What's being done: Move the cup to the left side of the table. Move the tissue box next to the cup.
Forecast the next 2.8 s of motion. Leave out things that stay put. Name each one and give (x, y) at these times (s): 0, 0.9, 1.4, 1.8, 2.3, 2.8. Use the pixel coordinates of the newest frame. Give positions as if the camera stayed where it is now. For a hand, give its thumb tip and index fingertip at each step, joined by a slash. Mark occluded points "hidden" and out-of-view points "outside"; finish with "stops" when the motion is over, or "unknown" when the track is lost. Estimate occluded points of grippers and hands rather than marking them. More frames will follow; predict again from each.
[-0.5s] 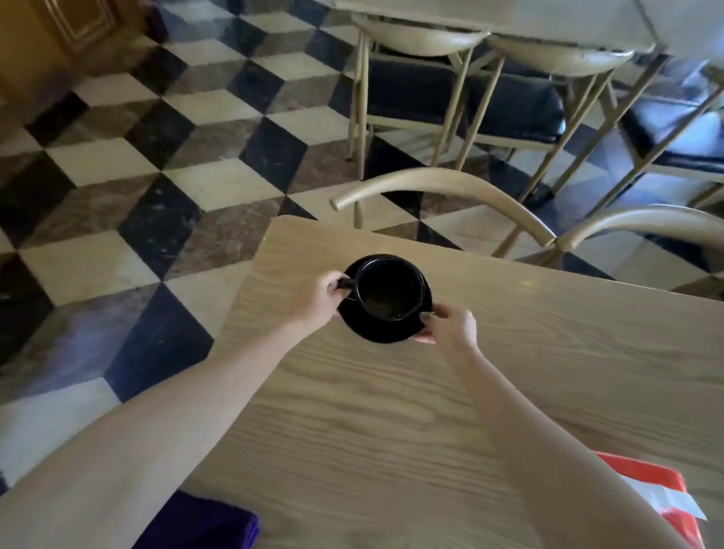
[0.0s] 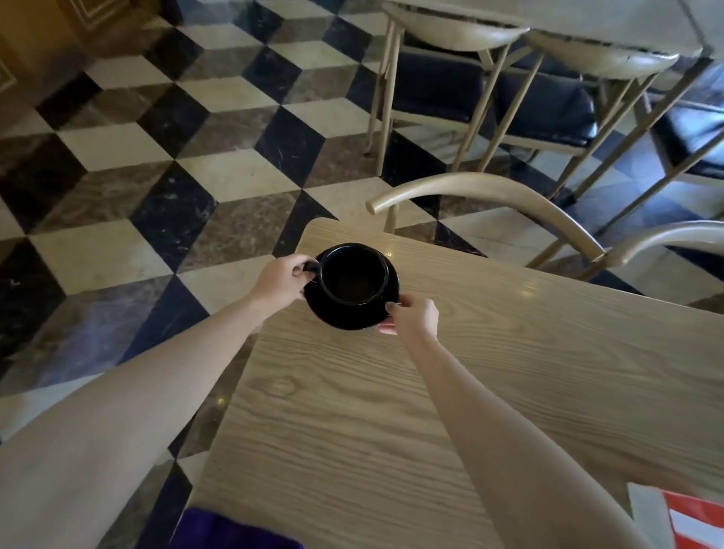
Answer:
red tissue pack: (683, 521) (683, 521) (683, 521) (708, 546) (671, 494) (501, 341)
left hand: (310, 272)/(319, 266) (411, 281)/(415, 259) (681, 470)/(648, 408) outside/(659, 463) (661, 512)/(645, 466) (484, 344)/(472, 317)
right hand: (393, 309)/(386, 305) (524, 354)/(516, 345) outside unknown

